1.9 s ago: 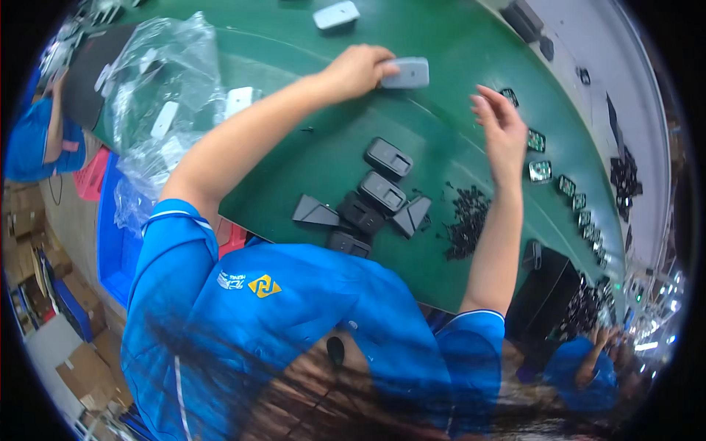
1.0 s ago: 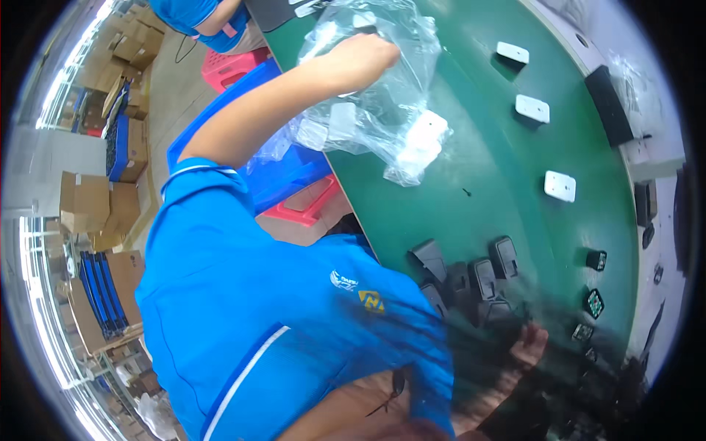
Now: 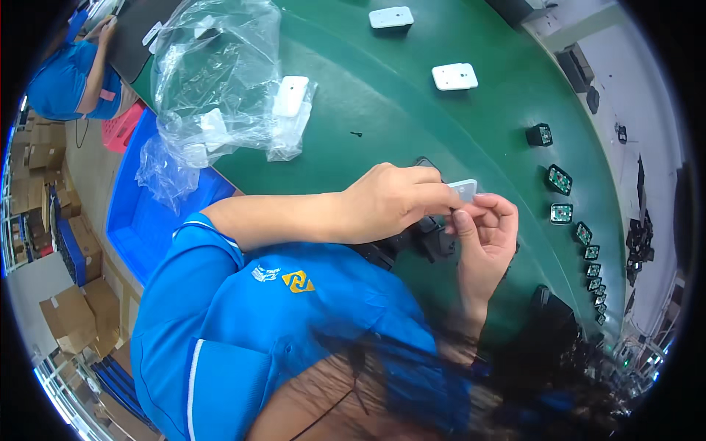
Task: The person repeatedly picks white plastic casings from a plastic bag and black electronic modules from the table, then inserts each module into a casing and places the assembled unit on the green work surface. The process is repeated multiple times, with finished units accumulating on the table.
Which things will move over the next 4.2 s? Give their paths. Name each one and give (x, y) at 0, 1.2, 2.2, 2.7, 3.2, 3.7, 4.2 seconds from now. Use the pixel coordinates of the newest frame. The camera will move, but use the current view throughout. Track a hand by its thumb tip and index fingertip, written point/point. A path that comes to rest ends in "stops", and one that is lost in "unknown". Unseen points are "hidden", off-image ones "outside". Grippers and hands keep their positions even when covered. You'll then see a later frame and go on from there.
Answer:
white plastic casing: (460, 192) (444, 174) (430, 175) (398, 123) (405, 124) (413, 134) hidden
black electronic module: (539, 135) (539, 135) (539, 135) (539, 135) (495, 171) (485, 167) (399, 125)
small black pin: hidden (433, 186) (419, 181) (395, 119) (405, 126) (415, 133) hidden
left hand: (437, 212)/(450, 202) (424, 192)/(430, 183) (405, 177)/(419, 159) (396, 104)/(403, 101) (399, 149)/(408, 109) (396, 134)/(419, 118) (374, 129)/(409, 112)
right hand: (456, 212)/(474, 196) (436, 194)/(444, 197) (426, 186)/(445, 191) (514, 130)/(533, 108) (508, 183)/(522, 174) (494, 188)/(498, 162) (420, 148)/(428, 121)

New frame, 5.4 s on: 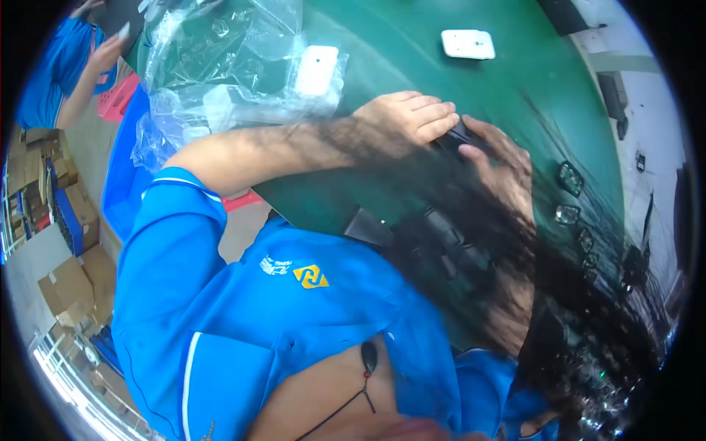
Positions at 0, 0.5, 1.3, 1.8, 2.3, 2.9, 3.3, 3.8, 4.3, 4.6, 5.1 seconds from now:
white plastic casing: hidden (532, 123) (529, 103) stops
white plastic casing: (218, 107) (218, 107) (229, 100) (235, 96) (438, 221) (463, 207) (473, 199) (479, 200) (468, 205) (455, 183) (413, 120)
black electronic module: (570, 179) (570, 179) (570, 179) (570, 179) (570, 179) (570, 179) (570, 179) (570, 179) (570, 179) (570, 179) (556, 142)
small black pin: hidden hidden hidden hidden (488, 211) (475, 201) (467, 196) (467, 198) (461, 201) (447, 175) (414, 109)
left hand: (428, 141)/(456, 120) (525, 117)/(513, 110) (244, 60)/(251, 42) (237, 116)/(228, 87) (444, 199)/(467, 190) (462, 199)/(478, 182) (456, 196)/(463, 189) (463, 205)/(464, 197) (455, 207)/(457, 202) (434, 156)/(447, 142) (419, 96)/(425, 95)
right hand: (465, 149)/(469, 123) (566, 214)/(569, 205) (514, 241)/(517, 240) (519, 232)/(521, 226) (491, 222)/(496, 220) (478, 213)/(485, 213) (466, 209)/(473, 213) (469, 206)/(474, 211) (464, 208)/(476, 207) (453, 191)/(468, 179) (550, 149)/(567, 135)

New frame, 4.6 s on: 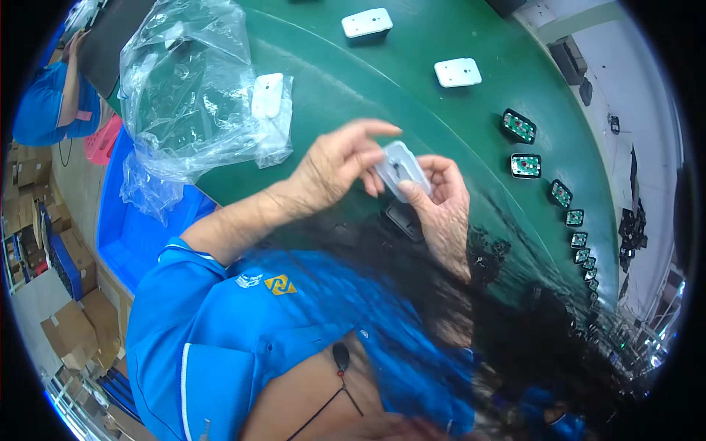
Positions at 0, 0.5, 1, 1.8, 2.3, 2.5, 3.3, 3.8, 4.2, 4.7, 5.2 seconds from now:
white plastic casing: (402, 171) (357, 124) (360, 116) (359, 75) (358, 51) (358, 42) outside outside stops
black electronic module: (518, 126) (511, 117) (436, 139) (351, 114) (366, 108) (352, 29) (308, 14) (281, 8) stops
white plastic casing: (267, 95) (267, 95) (267, 95) (267, 95) (267, 95) (267, 95) (267, 95) (264, 88) (260, 67) (432, 170) (436, 165)
small black pin: (355, 142) (355, 142) (355, 142) (355, 142) (355, 142) (355, 142) hidden hidden (412, 144) (435, 178) (441, 167)
small black pin: (396, 168) (361, 115) (366, 116) hidden hidden hidden hidden hidden hidden hidden hidden
left hand: (379, 152)/(390, 137) (362, 103)/(369, 100) (354, 132)/(362, 103) (326, 131)/(355, 108) (352, 121)/(360, 92) (343, 47)/(340, 35) outside/(273, 3) (264, 108)/(257, 92) (252, 74)/(259, 56) (425, 182)/(438, 139) (419, 196)/(428, 161)
right hand: (404, 181)/(418, 167) (507, 125)/(521, 108) (439, 153)/(450, 127) (381, 125)/(368, 101) (383, 107)/(379, 82) (418, 78)/(421, 61) (358, 138)/(364, 129) (376, 135)/(380, 130) (417, 148)/(422, 146) (441, 182)/(445, 178) (447, 172)/(450, 169)

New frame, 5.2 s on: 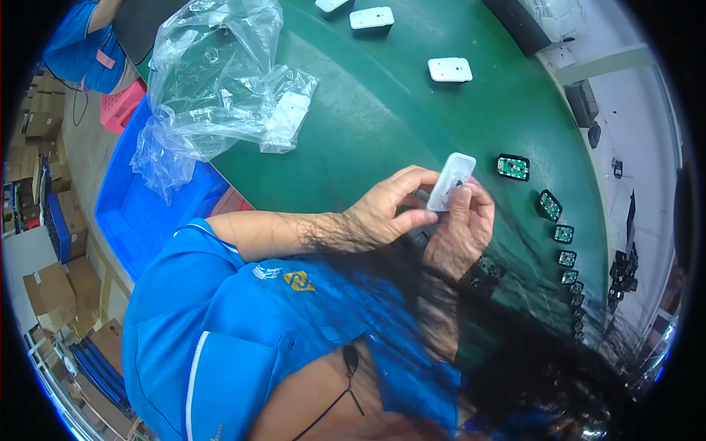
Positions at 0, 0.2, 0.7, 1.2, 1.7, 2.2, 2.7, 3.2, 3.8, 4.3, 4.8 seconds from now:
white plastic casing: (451, 182) (439, 171) (433, 183) (432, 182) (421, 186) (424, 181) (421, 180) (419, 177) (410, 185) (411, 189) (389, 126)
black electronic module: (513, 166) (513, 166) (513, 166) (513, 166) (513, 166) (513, 166) (513, 166) (513, 166) (513, 166) (513, 166) (487, 130)
small black pin: (457, 184) (448, 184) (425, 187) (424, 188) (422, 189) (421, 190) (419, 188) (416, 187) (410, 188) (409, 191) (391, 129)
left hand: (432, 209)/(443, 178) (413, 167)/(429, 162) (413, 192)/(418, 183) (419, 190)/(417, 182) (414, 192)/(409, 189) (411, 189)/(406, 185) (408, 191)/(408, 184) (404, 190)/(404, 187) (406, 191)/(400, 185) (398, 188)/(402, 184) (388, 113)/(393, 109)
right hand: (460, 190)/(463, 188) (450, 189)/(454, 190) (428, 192)/(438, 192) (427, 191)/(437, 192) (425, 197)/(440, 179) (422, 199)/(430, 195) (419, 189)/(428, 191) (415, 193)/(425, 194) (424, 199)/(443, 189) (411, 197)/(423, 190) (484, 147)/(496, 124)

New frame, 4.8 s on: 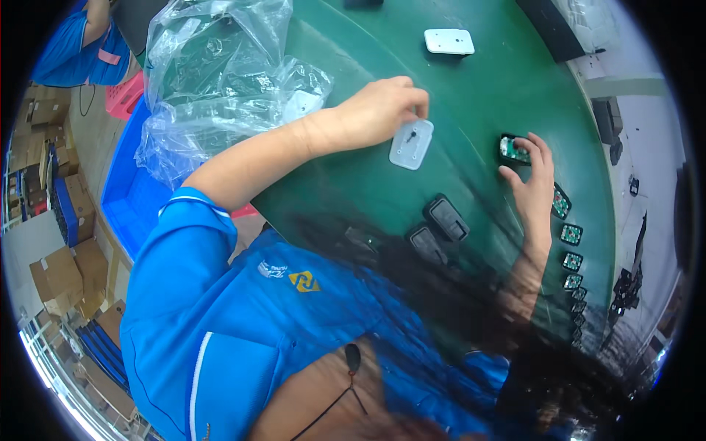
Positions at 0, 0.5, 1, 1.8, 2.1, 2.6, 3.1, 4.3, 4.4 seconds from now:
white plastic casing: (411, 143) (421, 137) (414, 143) hidden hidden hidden hidden (472, 95) (477, 92)
black electronic module: (514, 150) (489, 192) (438, 157) (422, 149) (421, 153) (428, 153) (425, 153) hidden hidden
left hand: (409, 118)/(415, 115) (404, 165)/(416, 132) (399, 140)/(431, 125) (390, 152)/(427, 140) (391, 152)/(428, 138) (401, 149)/(428, 139) (397, 138)/(431, 138) (466, 88)/(454, 85) (471, 74)/(457, 82)
right hand: (507, 161)/(522, 138) (501, 193)/(513, 188) (456, 179)/(466, 148) (444, 167)/(439, 137) (446, 163)/(439, 137) (447, 166)/(442, 137) (445, 166)/(444, 137) (541, 183)/(548, 169) (545, 228)/(552, 218)

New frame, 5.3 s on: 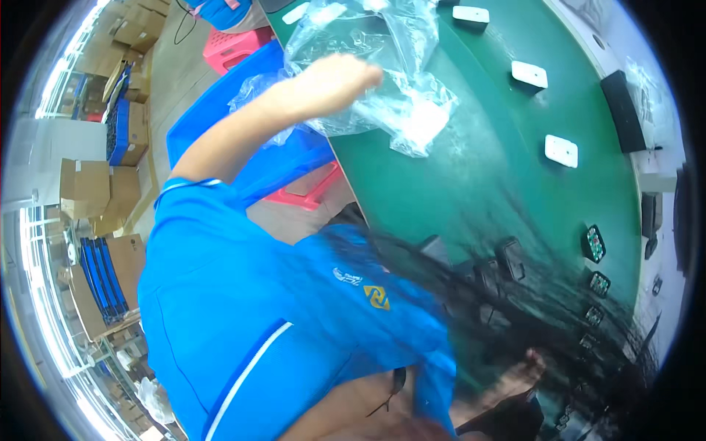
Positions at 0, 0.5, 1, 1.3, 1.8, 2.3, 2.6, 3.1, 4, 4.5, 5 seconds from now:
white plastic casing: (425, 121) (425, 121) (425, 121) (425, 121) (425, 121) (425, 121) (425, 121) (445, 180) (282, 65) (492, 165) (509, 199)
large clear plastic bag: (370, 53) (359, 64) (362, 59) (344, 57) (337, 74) (329, 74) (326, 83) (340, 100) (251, 99) stops
small black pin: hidden hidden hidden hidden hidden hidden hidden hidden (340, 95) (494, 187) (499, 201)
left hand: (363, 91)/(371, 89) (406, 133)/(416, 121) (411, 133)/(421, 106) (414, 102)/(422, 86) (387, 146)/(398, 131) (362, 136)/(374, 121) (381, 153)/(401, 141) (422, 178)/(435, 164) (264, 71)/(268, 54) (463, 161)/(469, 158) (487, 204)/(492, 200)
right hand: (529, 353)/(532, 354) (517, 352)/(526, 353) (524, 357)/(526, 358) (532, 359)/(533, 359) (544, 289)/(552, 275) (414, 197)/(404, 184) (427, 221)/(419, 205) (453, 237)/(449, 222) (355, 95)/(353, 91) (494, 187)/(498, 191) (499, 210)/(503, 219)

